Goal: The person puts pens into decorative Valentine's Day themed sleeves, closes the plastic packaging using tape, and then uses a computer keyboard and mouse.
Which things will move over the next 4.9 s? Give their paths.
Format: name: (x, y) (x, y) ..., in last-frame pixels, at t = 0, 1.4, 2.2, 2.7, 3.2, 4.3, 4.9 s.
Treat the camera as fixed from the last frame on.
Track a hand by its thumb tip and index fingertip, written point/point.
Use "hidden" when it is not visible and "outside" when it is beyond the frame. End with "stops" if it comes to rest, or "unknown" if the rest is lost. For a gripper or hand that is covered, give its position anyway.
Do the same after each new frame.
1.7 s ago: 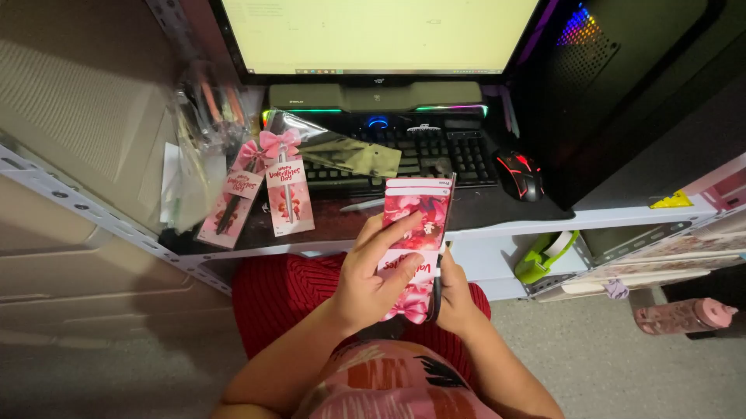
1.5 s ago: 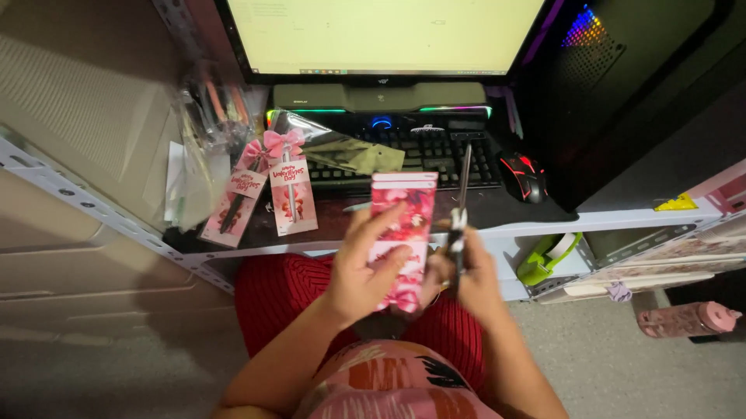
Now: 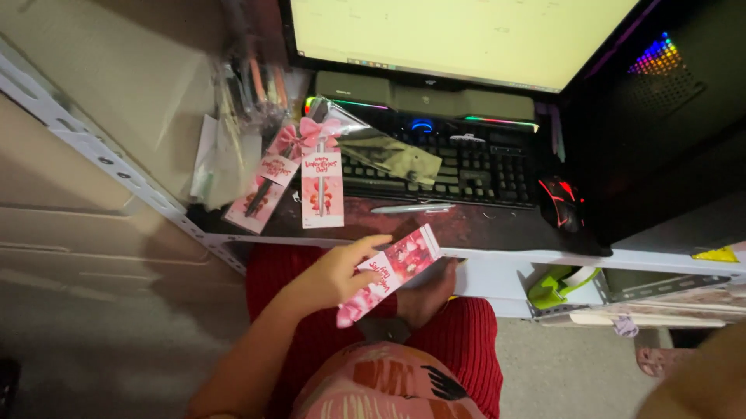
pink Valentine's card with bow: (390, 272) (396, 207) (430, 203) (422, 206) (429, 212) (434, 260) (438, 263)
silver-gray pen: (413, 208) (511, 215) (424, 257) (421, 257) (493, 201) (498, 229) (489, 234)
left hand: (379, 276)/(390, 241) (380, 204)/(389, 169) (416, 187)/(413, 151) (404, 190)/(408, 173) (410, 208)/(421, 200) (428, 274)/(450, 219) (429, 284)/(460, 222)

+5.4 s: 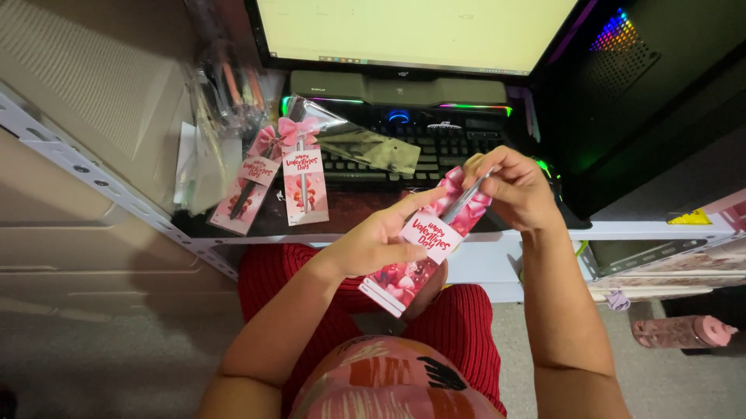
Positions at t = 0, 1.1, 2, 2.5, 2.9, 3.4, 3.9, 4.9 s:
pink Valentine's card with bow: (427, 241) (423, 228) (431, 238) (428, 230) (412, 201) (408, 206) (448, 176) (460, 177)
silver-gray pen: (453, 208) (423, 226) (430, 236) (424, 236) (411, 208) (407, 210) (447, 177) (459, 178)
clear plastic sleeve: (359, 142) (359, 142) (359, 142) (359, 142) (359, 142) (359, 142) (352, 135) (436, 102)
left hand: (424, 248)/(441, 190) (426, 245)/(429, 184) (431, 253)/(441, 195) (430, 247)/(433, 184) (412, 231)/(403, 172) (399, 223)/(394, 164) (305, 132)/(295, 115) (365, 109)/(410, 93)
right hand: (476, 184)/(476, 175) (449, 191)/(444, 172) (457, 198)/(453, 196) (452, 186)/(450, 165) (429, 213)/(418, 202) (409, 221)/(405, 199) (449, 187)/(453, 181) (456, 189)/(474, 178)

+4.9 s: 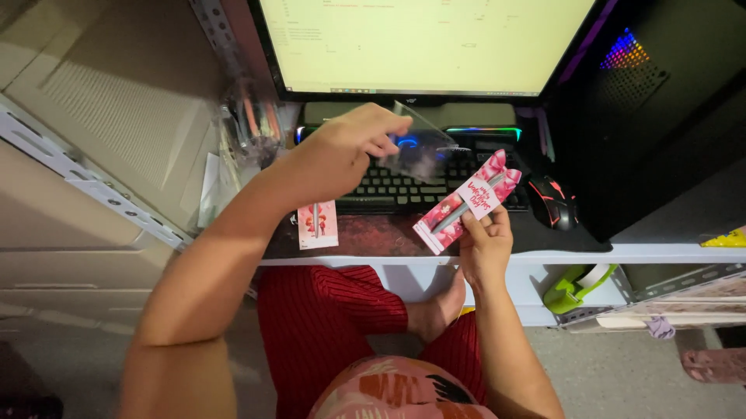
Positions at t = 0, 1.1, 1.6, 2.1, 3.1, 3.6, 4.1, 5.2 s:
pink Valentine's card with bow: (470, 203) (545, 216) (489, 223) (483, 254) (529, 165) (531, 168) (515, 179) (482, 187)
silver-gray pen: (469, 204) (544, 217) (488, 229) (500, 209) (524, 165) (529, 167) (514, 175) (480, 187)
clear plastic sleeve: (417, 147) (424, 239) (459, 252) (464, 270) (443, 252) (441, 258) (423, 255) (406, 273)
left hand: (364, 146)/(406, 130) (402, 195)/(443, 175) (432, 217)/(465, 202) (434, 237)/(446, 237) (460, 223)/(441, 211) (470, 228)/(448, 218) (471, 227)/(451, 215) (467, 223)/(447, 210)
right hand: (466, 214)/(484, 203) (537, 231)/(565, 219) (476, 244)/(494, 218) (477, 259)/(481, 225) (514, 182)/(544, 172) (515, 184)/(546, 173) (503, 195)/(533, 179) (474, 204)/(495, 172)

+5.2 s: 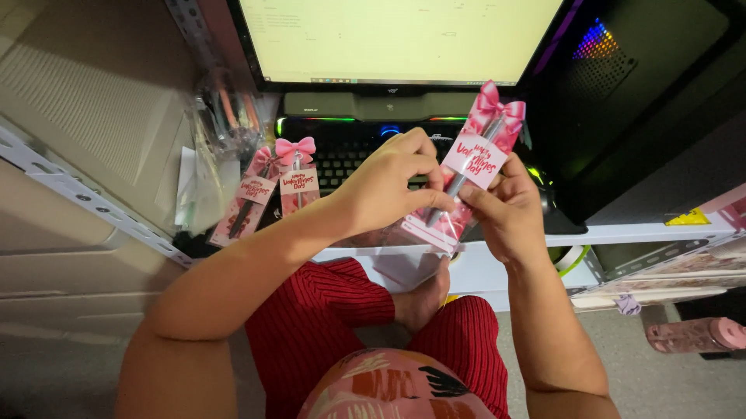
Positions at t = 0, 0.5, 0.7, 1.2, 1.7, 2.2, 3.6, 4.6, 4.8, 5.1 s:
pink Valentine's card with bow: (467, 170) (465, 175) (456, 175) (463, 176) (464, 182) (458, 187) stops
silver-gray pen: (465, 170) (463, 176) (455, 176) (460, 177) (460, 186) (449, 191) (444, 195) (451, 192) stops
clear plastic sleeve: (402, 250) (397, 256) (396, 257) (390, 260) (372, 261) (374, 261) (361, 263) (355, 283) stops
left hand: (455, 206)/(434, 194) (447, 217)/(428, 209) (448, 216)/(426, 206) (447, 199)/(427, 197) (448, 204)/(428, 202) (438, 209)/(426, 203) (410, 216)/(411, 175) (406, 253)/(400, 208) stops
right hand: (460, 187)/(479, 155) (493, 151)/(488, 147) (477, 156)/(476, 146) (483, 160)/(485, 145) (492, 158)/(501, 139) (482, 164)/(496, 144) (455, 190)/(463, 173) (462, 181)/(473, 163) (466, 182)/(479, 160) (467, 183)/(480, 160)

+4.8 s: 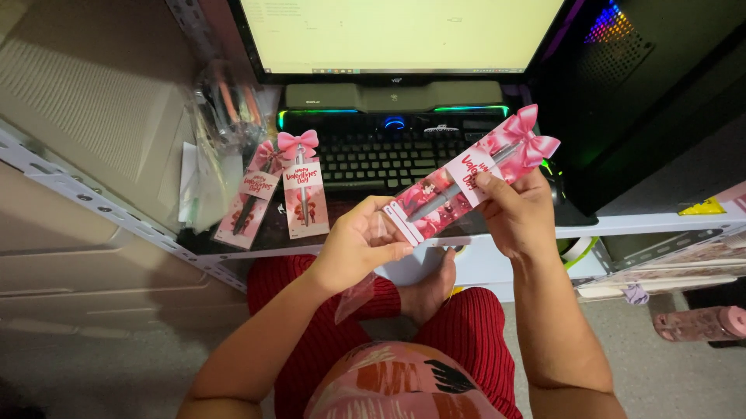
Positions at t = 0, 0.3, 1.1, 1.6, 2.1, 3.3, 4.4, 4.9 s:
pink Valentine's card with bow: (465, 180) (467, 181) (457, 184) (451, 186) (447, 191) (429, 203) (423, 213) (421, 219)
silver-gray pen: (462, 185) (463, 186) (447, 191) (444, 190) (439, 196) (423, 211) (414, 223) (412, 229)
clear plastic sleeve: (365, 279) (367, 279) (372, 271) (379, 262) (382, 265) (401, 248) (404, 241) (400, 248)
left hand: (415, 251)/(407, 202) (417, 251)/(408, 203) (427, 190)/(424, 189) (438, 213)/(429, 203) (439, 208)/(432, 203) (435, 204)/(430, 199) stops
right hand: (475, 174)/(489, 152) (476, 175)/(490, 152) (456, 181)/(465, 158) (453, 184)/(461, 161) (443, 186)/(451, 163) (448, 169)/(451, 159) (449, 167)/(449, 165) (442, 176)/(442, 178)

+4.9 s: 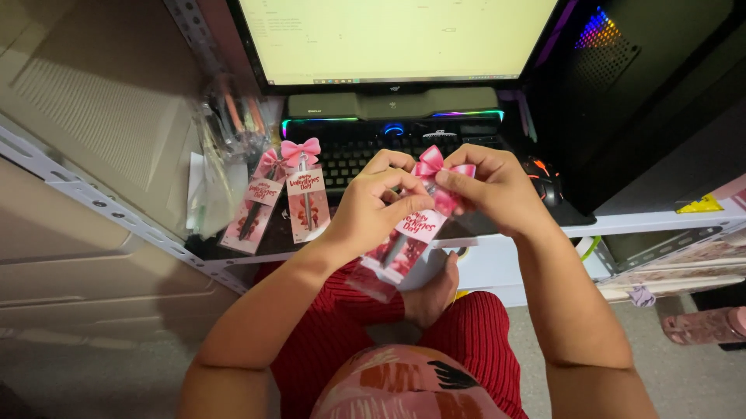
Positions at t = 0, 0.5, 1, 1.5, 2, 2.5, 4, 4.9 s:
pink Valentine's card with bow: (417, 219) (396, 253) (387, 256) (395, 216) (383, 220) (386, 213) (381, 222) (379, 219)
silver-gray pen: (409, 228) (388, 257) (382, 256) (394, 217) (382, 216) (385, 210) (382, 221) (378, 217)
clear plastic sleeve: (397, 247) (368, 284) (352, 260) (379, 197) (366, 200) (368, 188) (366, 206) (366, 206)
left hand: (431, 199)/(424, 195) (434, 202)/(427, 198) (440, 243)/(434, 234) (425, 267)/(421, 221) (412, 261)/(409, 248) (413, 275)/(413, 249) (416, 254)/(418, 244) (419, 257)/(418, 246)
right hand: (437, 177)/(437, 178) (433, 200)/(430, 200) (434, 238)/(435, 233) (429, 251)/(438, 254) (409, 253)/(408, 252) (414, 252)/(412, 248) (418, 255)/(413, 256) (417, 255)/(409, 254)

